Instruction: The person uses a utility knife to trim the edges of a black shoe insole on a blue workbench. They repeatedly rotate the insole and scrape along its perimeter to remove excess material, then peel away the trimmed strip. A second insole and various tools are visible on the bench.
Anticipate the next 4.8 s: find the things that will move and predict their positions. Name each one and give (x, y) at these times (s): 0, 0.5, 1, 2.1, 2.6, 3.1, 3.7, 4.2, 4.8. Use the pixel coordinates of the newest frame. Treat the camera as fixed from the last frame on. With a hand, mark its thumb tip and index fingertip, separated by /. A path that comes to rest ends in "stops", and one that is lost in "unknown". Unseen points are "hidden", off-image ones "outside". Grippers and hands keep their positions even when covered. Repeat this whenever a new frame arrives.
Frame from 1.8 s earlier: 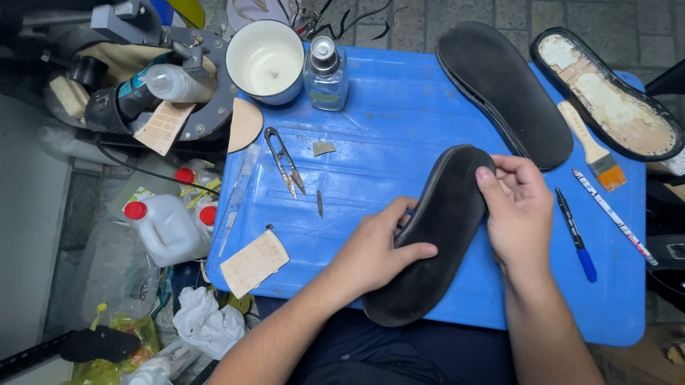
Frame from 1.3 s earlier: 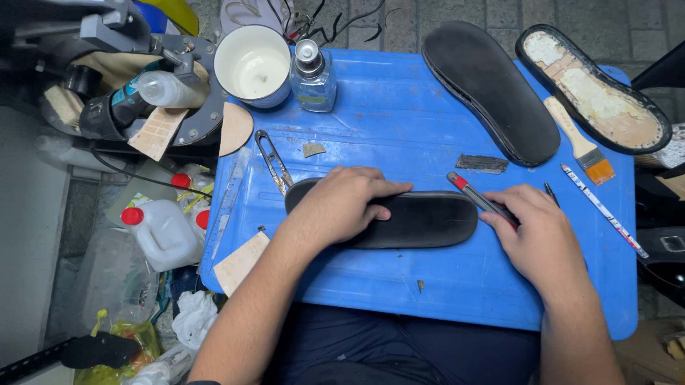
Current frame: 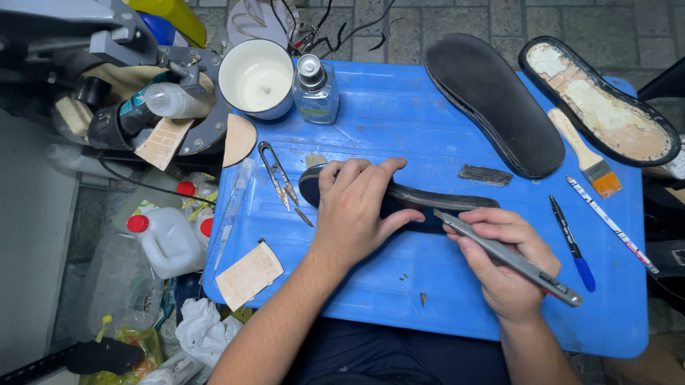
grey and red utility knife: (508, 258) (478, 251) (475, 249) (491, 248) (506, 250) (527, 254) (533, 258) (486, 249) (495, 252)
left hand: (422, 220)/(400, 163) (420, 220)/(403, 175) (421, 220)/(400, 186) (425, 222)/(402, 190) stops
right hand: (464, 239)/(477, 225) (443, 233)/(450, 221) (440, 233)/(447, 222) (457, 232)/(461, 227) (470, 233)/(475, 228) (490, 237)/(498, 229) (491, 241)/(503, 233) (441, 231)/(452, 222) (454, 235)/(462, 229)

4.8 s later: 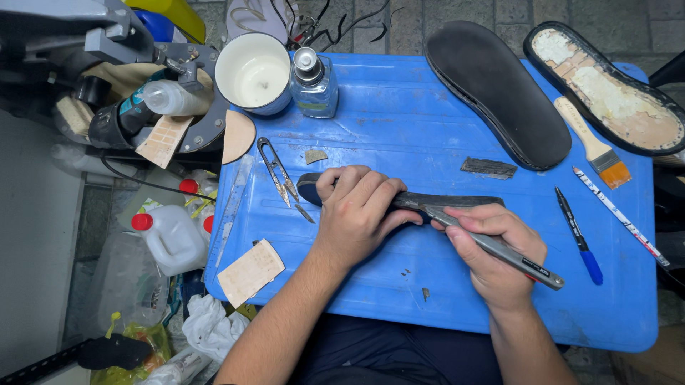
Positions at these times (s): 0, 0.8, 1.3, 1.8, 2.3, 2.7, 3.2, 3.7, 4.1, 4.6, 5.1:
black shoe insole: (405, 202) (406, 202) (406, 201) (405, 200) (406, 201) (405, 201) (388, 223) (382, 221) (389, 232) (407, 249) (406, 250)
grey and red utility knife: (493, 247) (479, 251) (473, 249) (487, 244) (494, 244) (501, 243) (514, 210) (472, 190) (478, 193) (489, 192) (475, 205)
left hand: (422, 220)/(400, 188) (418, 216)/(400, 186) (418, 215)/(400, 185) (420, 217)/(399, 187) (421, 218)/(400, 188) (423, 217)/(401, 188) (394, 237)/(372, 186) (358, 110)/(383, 107) (389, 121)/(402, 131) (376, 107)/(419, 126) (370, 111)/(420, 127)
right hand: (451, 230)/(459, 224) (439, 232)/(448, 223) (433, 231)/(445, 225) (447, 228)/(457, 225) (457, 227)/(464, 228) (465, 228)/(472, 228) (540, 202)/(493, 182) (492, 174)/(449, 166) (468, 172)/(462, 166) (472, 168)/(464, 162) (438, 174)/(438, 175)

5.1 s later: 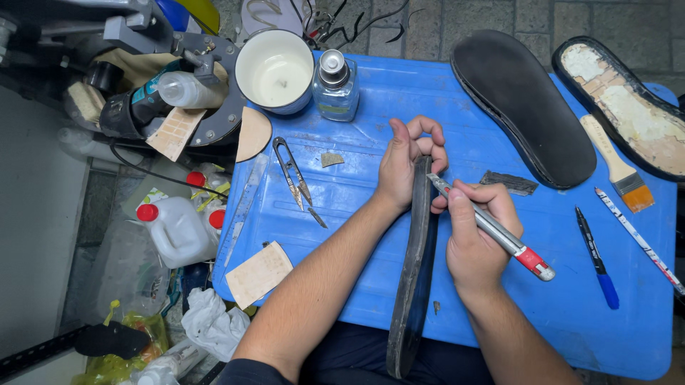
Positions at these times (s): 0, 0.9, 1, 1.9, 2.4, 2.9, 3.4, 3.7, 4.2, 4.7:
black shoe insole: (415, 265) (423, 268) (422, 269) (422, 268) (423, 269) stops
grey and red utility knife: (492, 227) (483, 249) (483, 248) (479, 274) (483, 294) (485, 310) (491, 325) (489, 332) (524, 331) (510, 218)
right hand: (456, 192)/(456, 192) (451, 209)/(456, 207) (452, 210)/(456, 209) (449, 233)/(453, 233) (453, 252)/(456, 252) (456, 266)/(459, 266) (459, 279)/(462, 281) (459, 285)/(463, 288) (483, 288)/(481, 281) (463, 188)/(458, 178)

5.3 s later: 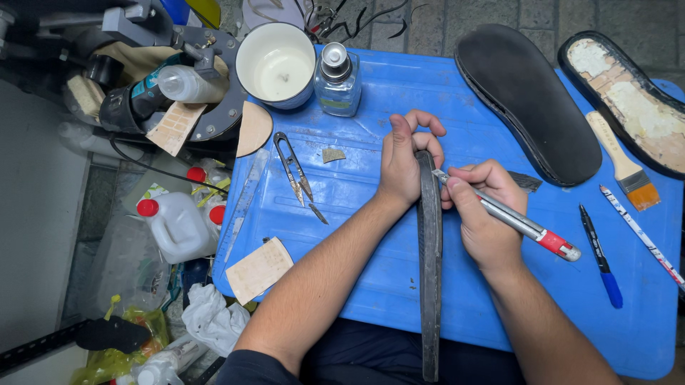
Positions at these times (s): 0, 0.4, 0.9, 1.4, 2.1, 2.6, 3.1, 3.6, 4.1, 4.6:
grey and red utility knife: (506, 215) (503, 226) (501, 240) (500, 264) (505, 300) (502, 324) (544, 303) (510, 213) (502, 222) (502, 235)
left hand: (390, 119)/(438, 133) (390, 118)/(432, 134) (389, 118)/(428, 133) (391, 116)/(427, 131) (391, 118)/(422, 130) (390, 119)/(419, 130) (390, 116)/(430, 130) (392, 118)/(437, 131) (392, 120)/(435, 132) (394, 118)/(432, 132)
right hand: (454, 180)/(454, 178) (452, 187)/(454, 186) (450, 199)/(452, 200) (449, 221)/(452, 220) (453, 252)/(457, 251) (452, 269)/(457, 268) (490, 252)/(491, 252) (457, 177)/(453, 178) (451, 183)/(451, 183) (450, 196)/(453, 198)

